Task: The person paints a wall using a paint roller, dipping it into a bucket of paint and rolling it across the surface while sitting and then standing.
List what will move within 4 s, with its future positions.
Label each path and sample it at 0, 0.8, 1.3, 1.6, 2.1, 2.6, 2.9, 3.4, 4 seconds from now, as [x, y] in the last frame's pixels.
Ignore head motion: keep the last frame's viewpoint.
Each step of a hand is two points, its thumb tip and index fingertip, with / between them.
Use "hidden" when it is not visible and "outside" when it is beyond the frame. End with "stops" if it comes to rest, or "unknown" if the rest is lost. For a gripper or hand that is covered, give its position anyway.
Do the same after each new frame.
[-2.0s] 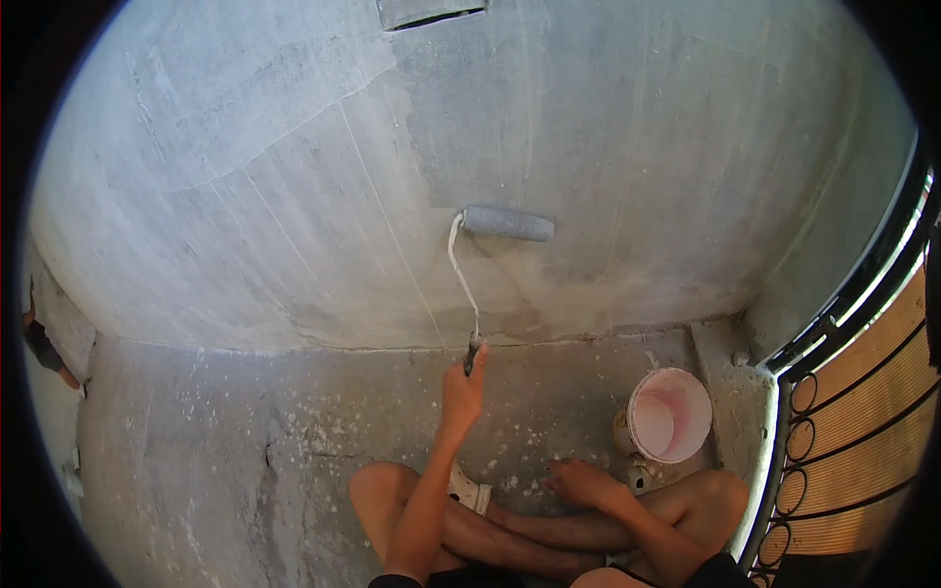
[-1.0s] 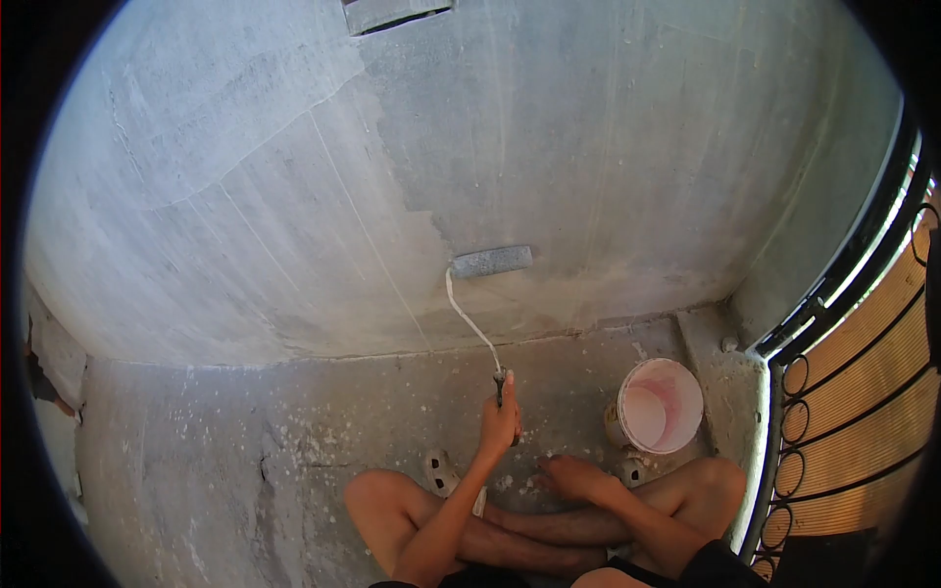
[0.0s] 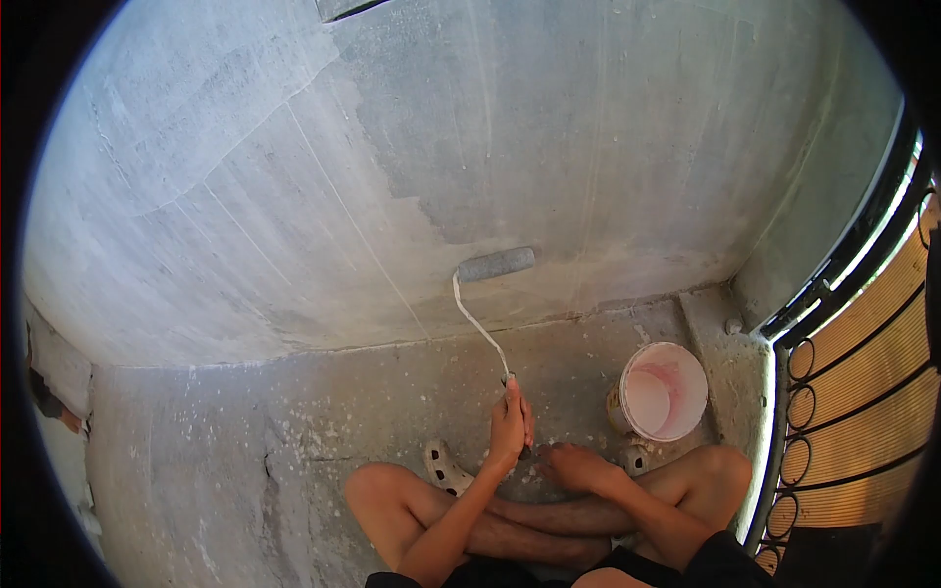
paint roller: [481, 329] [500, 354] [510, 370] [505, 353] [502, 350] [473, 318] [474, 316] [479, 317] [482, 296]
left hand: [508, 384]/[522, 412] [519, 393]/[531, 424] [530, 390]/[533, 417] [535, 396]/[532, 421] [536, 393]/[531, 421] [516, 370]/[507, 402] [519, 369]/[512, 404] [522, 371]/[514, 404] [510, 360]/[519, 384]
right hand: [540, 467]/[543, 456] [521, 451]/[521, 469] [521, 441]/[521, 455] [514, 463]/[518, 468] [514, 464]/[521, 469] [488, 429]/[498, 437] [495, 425]/[503, 432] [496, 430]/[501, 432] [487, 427]/[496, 429]

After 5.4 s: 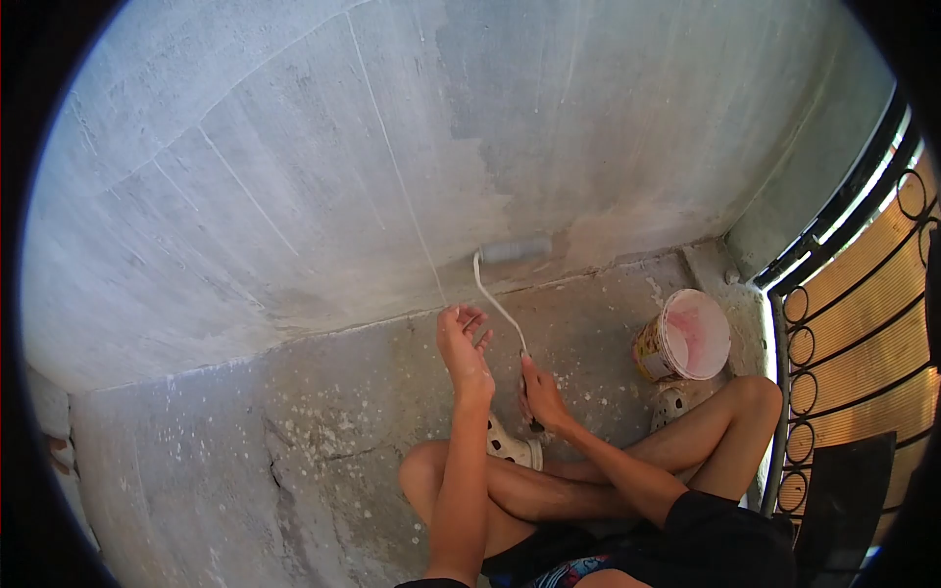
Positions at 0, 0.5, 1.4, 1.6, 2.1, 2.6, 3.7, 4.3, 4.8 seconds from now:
paint roller: [504, 313] [504, 308] [464, 256] [489, 301] [433, 210] [460, 289] [479, 261] [491, 139] [547, 260]
right hand: [527, 359]/[524, 393] [531, 352]/[534, 381] [495, 312]/[497, 337] [512, 340]/[515, 360] [467, 271]/[474, 296] [481, 336]/[481, 360] [499, 310]/[496, 340] [532, 205]/[539, 245] [577, 299]/[593, 325]

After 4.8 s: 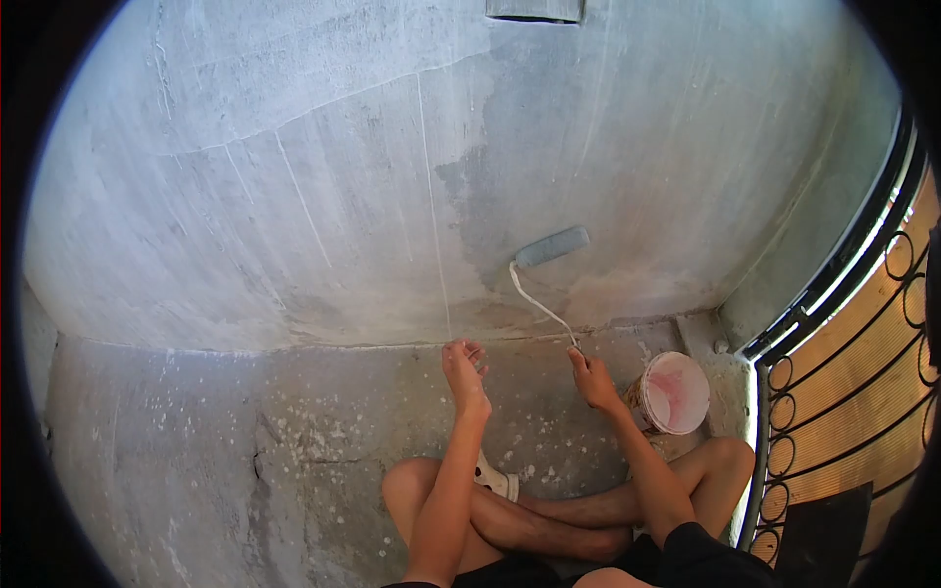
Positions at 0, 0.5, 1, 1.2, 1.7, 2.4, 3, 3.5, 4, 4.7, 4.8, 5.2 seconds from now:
paint roller: [547, 312] [469, 185] [471, 254] [485, 291] [455, 178] [452, 255] [434, 213] [451, 269] [466, 300] [503, 346] stops
left hand: [460, 342]/[465, 341] [456, 343]/[463, 341] [456, 341]/[463, 340] [454, 341]/[463, 340] [466, 333]/[483, 334] [450, 336]/[474, 329] [453, 316]/[477, 338] [461, 341]/[485, 360] [484, 368]/[506, 380] [535, 410]/[557, 424] [542, 415]/[565, 428] [545, 410]/[567, 424]
right hand: [570, 349]/[581, 374] [493, 248]/[504, 286] [495, 303]/[499, 338] [504, 337]/[506, 367] [478, 235]/[479, 272] [467, 302]/[467, 331] [432, 225]/[439, 221] [451, 277]/[456, 286] [470, 310]/[474, 317] [508, 360]/[515, 363] stops

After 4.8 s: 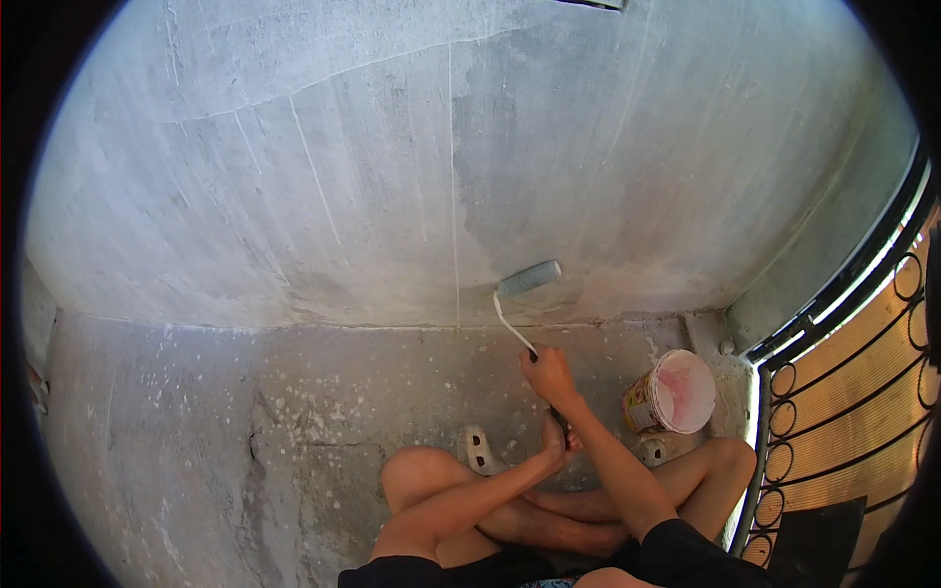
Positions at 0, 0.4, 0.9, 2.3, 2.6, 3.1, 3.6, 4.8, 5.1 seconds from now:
paint roller: [520, 337] [518, 333] [474, 298] [506, 343] [505, 343] [449, 283] [410, 239] [533, 334] [508, 277]
left hand: [549, 406]/[571, 421] [552, 401]/[574, 416] [514, 358]/[529, 359] [539, 408]/[554, 424] [543, 407]/[556, 420] [476, 354]/[498, 363] [417, 319]/[447, 349] [558, 396]/[590, 395] [527, 367]/[549, 355]
right hand: [524, 352]/[531, 355] [525, 350]/[532, 353] [481, 309]/[487, 311] [511, 357]/[517, 363] [511, 356]/[518, 361] [461, 293]/[468, 303] [413, 251]/[421, 270] [549, 377]/[558, 396] [526, 331]/[540, 352]

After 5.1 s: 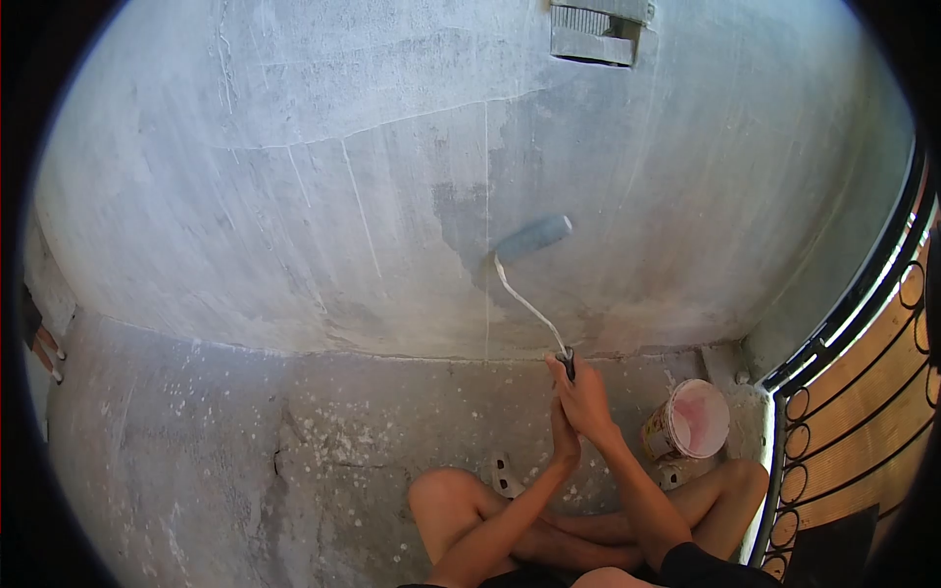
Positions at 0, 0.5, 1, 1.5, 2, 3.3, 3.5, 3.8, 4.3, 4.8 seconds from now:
paint roller: [535, 312] [501, 300] [433, 175] [432, 244] [431, 281] [451, 249] [447, 227] [459, 197] [456, 223] [470, 280]
left hand: [551, 394]/[571, 384] [482, 378]/[503, 384] [494, 379]/[509, 384] [510, 385]/[522, 386] [516, 382]/[526, 389] [519, 385]/[529, 389] [516, 386]/[527, 390] [516, 380]/[532, 380] [514, 383]/[524, 390] [517, 392]/[526, 388]
right hand: [551, 360]/[564, 379] [519, 342]/[522, 369] [435, 235]/[438, 278] [437, 292]/[441, 333] [431, 318]/[433, 357] [454, 289]/[456, 325] [450, 270]/[450, 314] [460, 245]/[462, 289] [451, 269]/[446, 308] [471, 318]/[469, 352]

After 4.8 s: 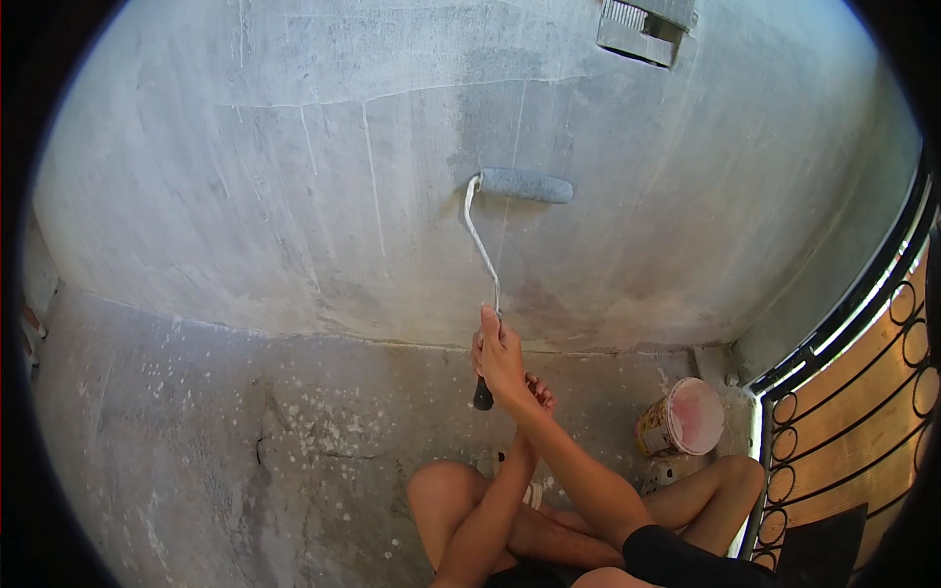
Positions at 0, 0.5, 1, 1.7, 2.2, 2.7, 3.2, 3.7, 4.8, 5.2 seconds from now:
paint roller: [488, 263] [535, 129] [550, 310] [684, 303] [668, 335] [664, 350] [661, 343] [651, 360] [663, 349] [637, 356]
left hand: [520, 384]/[529, 379] [521, 371]/[532, 381] [519, 375]/[529, 384] [543, 379]/[549, 391] [550, 385]/[555, 397] [554, 386]/[557, 398] [562, 385]/[565, 398] [565, 387]/[569, 400] [574, 391]/[577, 404] [571, 386]/[578, 399]
right hand: [488, 303]/[481, 340] [532, 179]/[521, 227] [566, 350]/[568, 380] [694, 344]/[680, 369] [676, 371]/[665, 401] [674, 375]/[663, 407] [672, 374]/[660, 405] [664, 378]/[658, 406] [671, 375]/[663, 406] [649, 382]/[637, 410]

